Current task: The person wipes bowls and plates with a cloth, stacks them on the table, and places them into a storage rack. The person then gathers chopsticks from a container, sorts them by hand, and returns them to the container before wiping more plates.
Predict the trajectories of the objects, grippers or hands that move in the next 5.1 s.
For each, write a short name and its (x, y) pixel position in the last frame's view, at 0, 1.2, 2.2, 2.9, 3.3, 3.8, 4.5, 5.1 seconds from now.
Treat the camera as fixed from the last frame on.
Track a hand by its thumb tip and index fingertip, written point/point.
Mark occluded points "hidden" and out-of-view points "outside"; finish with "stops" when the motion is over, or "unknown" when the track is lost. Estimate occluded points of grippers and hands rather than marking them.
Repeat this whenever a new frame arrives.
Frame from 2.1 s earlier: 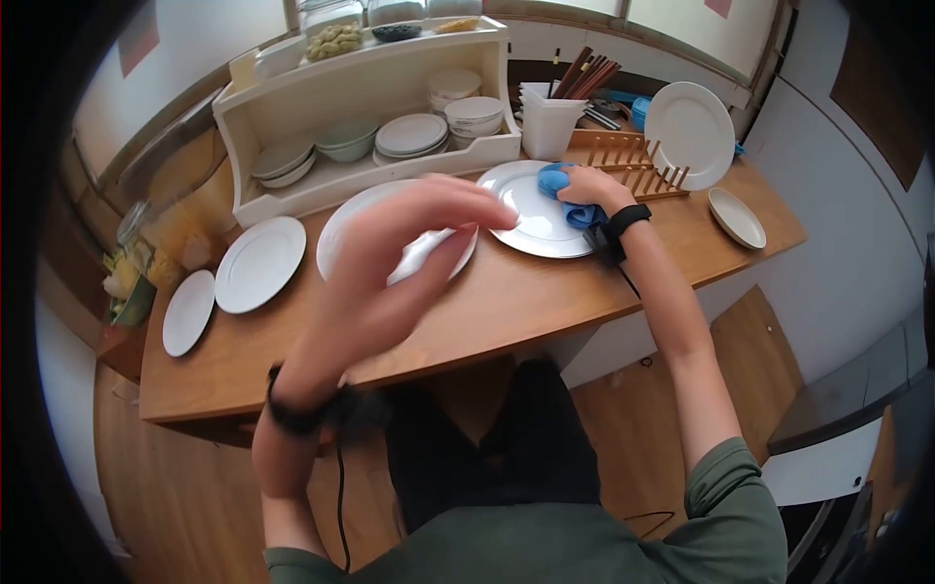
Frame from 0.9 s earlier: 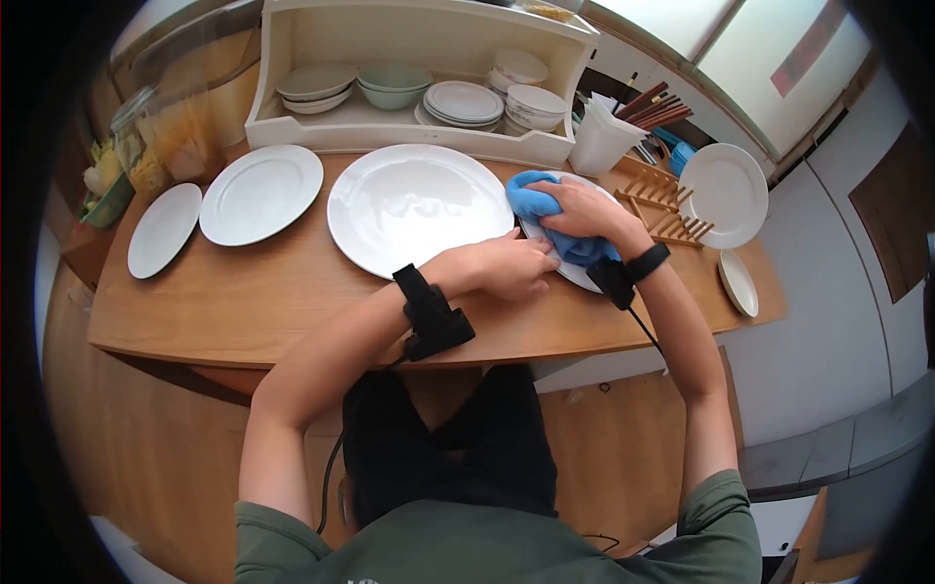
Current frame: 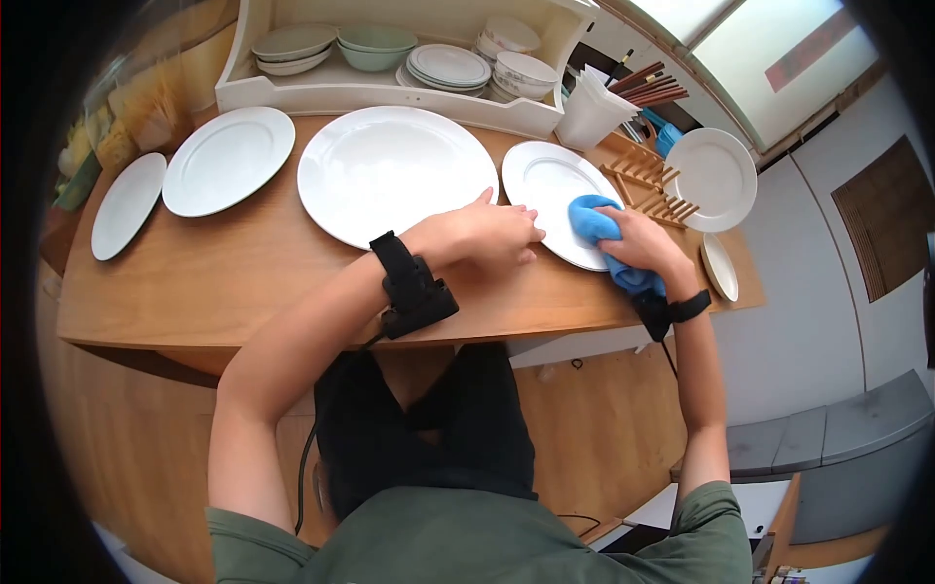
blue cloth: (606, 237) (643, 238) (677, 250) stops
large white plate: (710, 180) (710, 180) (710, 180) (711, 180) (714, 180) (748, 171) (546, 49) (440, 66)
left hand: (525, 260)/(534, 238) (526, 259)/(535, 232) (481, 131)/(498, 121) (412, 97)/(428, 103) (405, 101)/(423, 106) (401, 101)/(419, 105) (364, 63)/(398, 70) (341, 70)/(350, 59)
right hand: (604, 241)/(593, 209) (645, 251)/(637, 219) (740, 204)/(753, 205) (735, 182)/(738, 182) (740, 180)/(745, 180) (772, 184)/(774, 188) (642, 83)/(638, 72) (537, 76)/(531, 65)

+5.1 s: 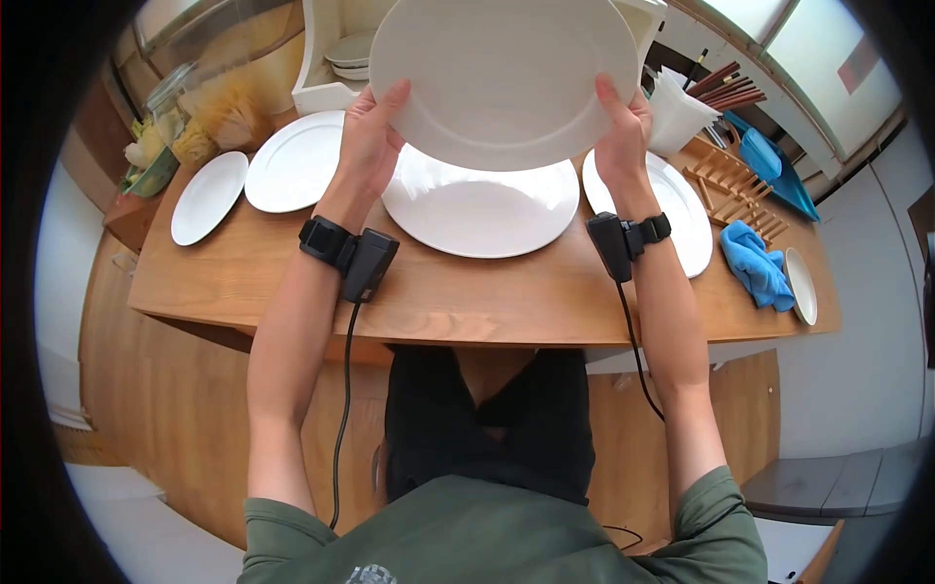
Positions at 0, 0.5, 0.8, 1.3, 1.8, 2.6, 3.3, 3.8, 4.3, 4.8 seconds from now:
large white plate: (504, 70) (502, 77) (501, 82) (490, 96) (484, 118) (490, 105) (485, 88) (481, 88) (490, 113) (487, 111)
left hand: (402, 79)/(412, 68) (404, 80)/(411, 70) (404, 81)/(412, 70) (404, 77)/(410, 68) (382, 85)/(406, 83) (390, 70)/(422, 58) (377, 68)/(383, 68) (379, 67)/(387, 72) (371, 81)/(421, 75) (404, 88)/(409, 85)
right hand: (602, 77)/(596, 66) (604, 86)/(595, 76) (602, 87)/(596, 76) (585, 90)/(579, 84) (577, 103)/(570, 98) (568, 117)/(550, 118) (564, 127)/(532, 148) (560, 128)/(548, 145) (585, 103)/(576, 89) (587, 99)/(581, 83)

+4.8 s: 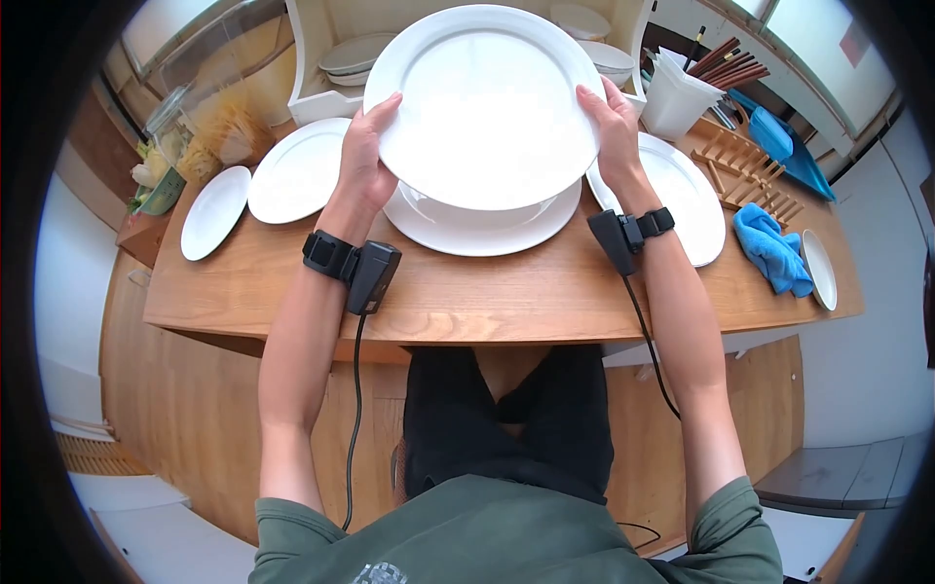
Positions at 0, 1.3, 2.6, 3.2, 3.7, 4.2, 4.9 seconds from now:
blue cloth: (771, 250) (771, 250) (771, 250) (771, 250) (771, 250) (756, 250) (435, 237)
large white plate: (484, 107) (481, 161) (479, 173) (481, 181) (485, 192) (487, 191) (484, 183)
left hand: (394, 92)/(402, 88) (393, 125)/(387, 154) (398, 152)/(373, 161) (401, 157)/(376, 164) (399, 167)/(380, 182) (410, 166)/(395, 158) (403, 162)/(403, 166)
right hand: (582, 88)/(575, 72) (553, 135)/(571, 132) (552, 137)/(580, 138) (543, 166)/(581, 157) (735, 194)/(746, 180) (750, 263)/(760, 230) (482, 225)/(428, 212)

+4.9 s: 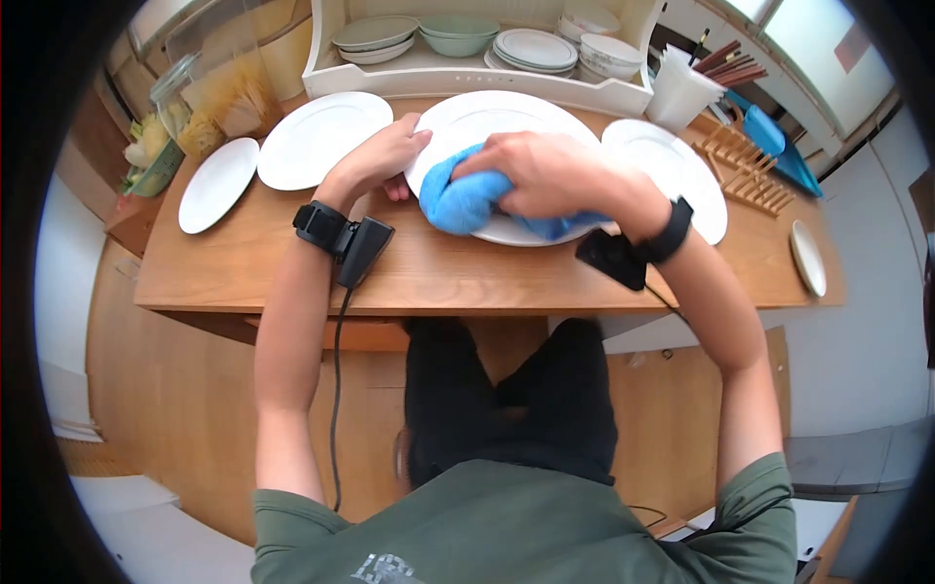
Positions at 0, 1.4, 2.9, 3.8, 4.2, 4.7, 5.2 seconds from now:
blue cloth: (482, 196) (707, 186) (767, 237) stops
white plate with rim line: (666, 177) (666, 177) (664, 179) (641, 164) (559, 157) (525, 158) (524, 166)
large white plate: (508, 158) (523, 169) (526, 167) (491, 174) (455, 190) (534, 231) (534, 231)
left hand: (430, 132)/(426, 139) (427, 122)/(417, 140) (433, 120)/(420, 146) (439, 101)/(429, 151) (443, 105)/(436, 151) (461, 175)/(439, 124) (435, 210)/(445, 119)
right hand: (517, 192)/(462, 178) (729, 203)/(708, 161) (714, 204)/(712, 209) (716, 170)/(702, 159) (640, 139)/(625, 130) (602, 137)/(600, 140) (621, 178)/(599, 118)

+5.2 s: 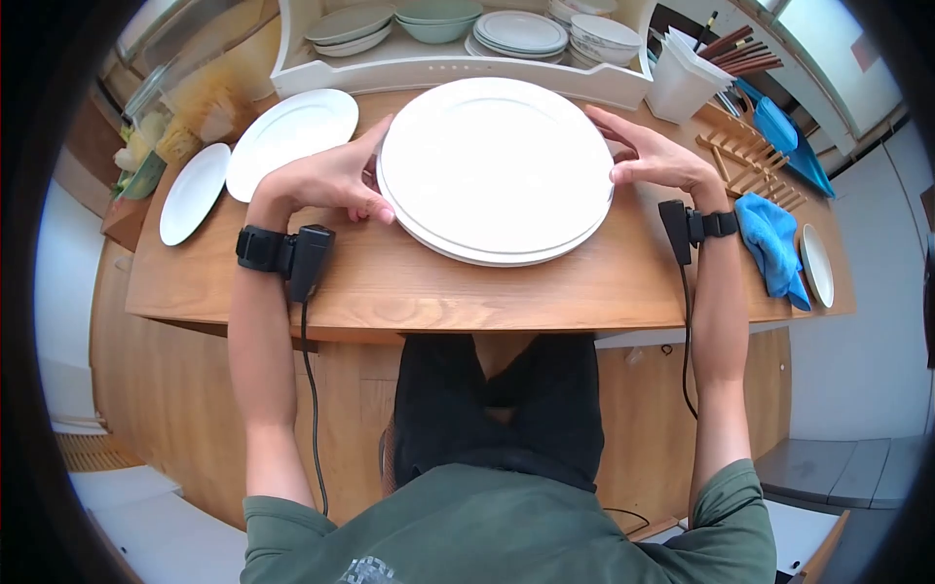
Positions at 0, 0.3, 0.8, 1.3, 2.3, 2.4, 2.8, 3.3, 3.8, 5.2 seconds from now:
white plate with rim line: (497, 165) (496, 167) (495, 170) (493, 169) (497, 167) (497, 165) (505, 164) (517, 158) (523, 135) (486, 119)
left hand: (390, 224)/(407, 117) (398, 226)/(411, 123) (397, 224)/(407, 123) (396, 216)/(407, 132) (400, 134)/(393, 124) (404, 138)/(390, 142) (406, 137)/(388, 152) (406, 133)/(394, 149) (405, 117)/(401, 130) (378, 88)/(403, 101)
right hand: (605, 181)/(586, 109) (607, 216)/(585, 113) (609, 227)/(581, 112) (605, 216)/(579, 106) (588, 132)/(593, 126) (581, 135)/(588, 135) (584, 141)/(586, 146) (597, 121)/(591, 120) (617, 97)/(604, 86) (605, 97)/(583, 104)

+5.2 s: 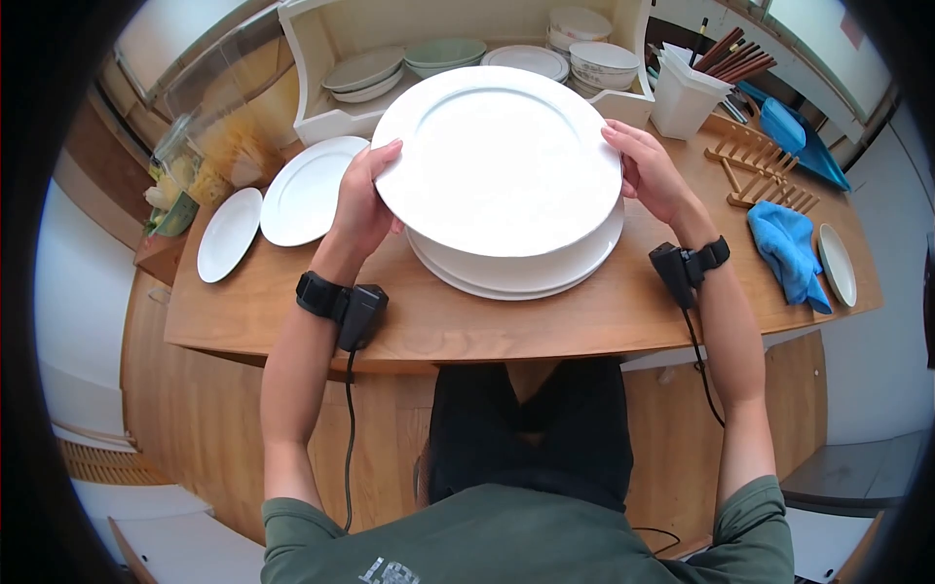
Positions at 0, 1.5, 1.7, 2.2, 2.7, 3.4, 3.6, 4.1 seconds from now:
left hand: (395, 141)/(420, 150) (389, 146)/(419, 157) (387, 143)/(415, 158) (380, 146)/(412, 157) (383, 144)/(414, 153) (410, 146)/(425, 151) (412, 151)/(426, 156) (397, 137)/(407, 172)
right hand: (605, 128)/(587, 136) (611, 131)/(595, 131) (612, 131)/(596, 131) (617, 124)/(601, 126) (615, 128)/(600, 129) (612, 127)/(604, 126) (610, 132)/(601, 129) (616, 135)/(595, 130)

